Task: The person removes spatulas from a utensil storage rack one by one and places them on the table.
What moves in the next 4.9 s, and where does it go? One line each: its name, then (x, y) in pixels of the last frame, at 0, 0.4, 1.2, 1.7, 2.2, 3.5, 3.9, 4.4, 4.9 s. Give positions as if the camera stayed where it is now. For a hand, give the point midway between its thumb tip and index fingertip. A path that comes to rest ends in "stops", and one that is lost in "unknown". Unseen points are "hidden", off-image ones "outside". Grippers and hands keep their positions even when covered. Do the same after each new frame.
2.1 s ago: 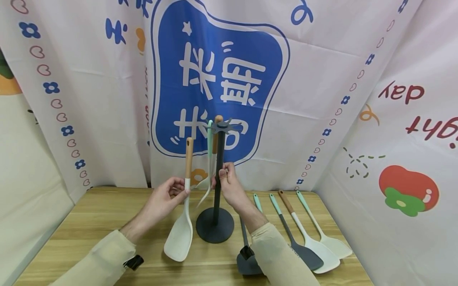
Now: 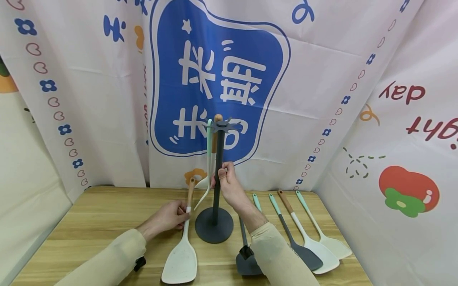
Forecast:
left hand: (184, 214) (183, 219) (182, 213) (182, 198) (183, 184) (197, 156) (202, 155) (201, 156) (197, 154)

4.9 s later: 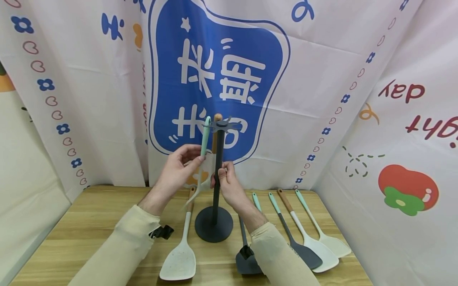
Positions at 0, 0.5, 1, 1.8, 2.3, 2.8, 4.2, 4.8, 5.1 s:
cream spatula with mint handle: (202, 163) (197, 160) (188, 163) (174, 178) (169, 195) (162, 209) (158, 225) stops
left hand: (197, 153) (191, 150) (182, 151) (171, 163) (167, 176) (163, 186) (160, 201) (158, 205) (157, 207)

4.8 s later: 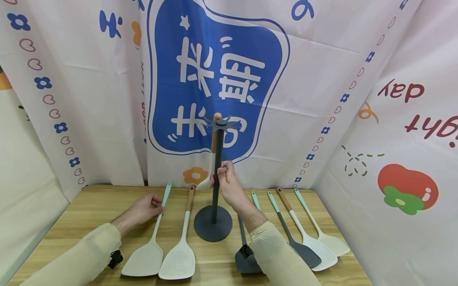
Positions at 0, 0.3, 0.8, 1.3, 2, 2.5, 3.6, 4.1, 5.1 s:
left hand: (157, 205) (156, 207) (155, 205) (159, 190) (171, 165) (181, 153) (202, 138) (209, 140) (207, 135)

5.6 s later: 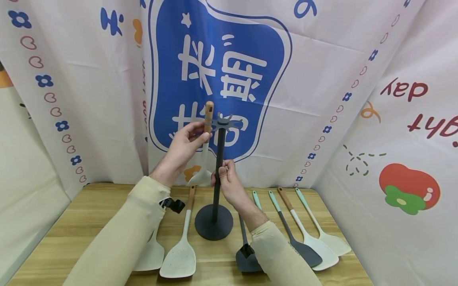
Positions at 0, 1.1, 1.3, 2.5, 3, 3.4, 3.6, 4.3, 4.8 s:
white spatula with wooden handle: (206, 145) (182, 150) (174, 152) (138, 168) (130, 179) (128, 191) (127, 197) (124, 214) (121, 222)
left hand: (202, 129) (177, 132) (170, 133) (131, 146) (131, 153) (131, 158) (131, 161) (128, 176) (128, 184)

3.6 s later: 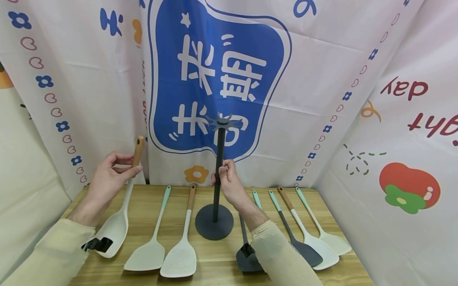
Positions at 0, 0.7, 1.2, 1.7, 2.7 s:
white spatula with wooden handle: (127, 197) (124, 214) (122, 222) (120, 228) (118, 234)
left hand: (131, 161) (129, 176) (128, 184) (128, 192) (125, 202)

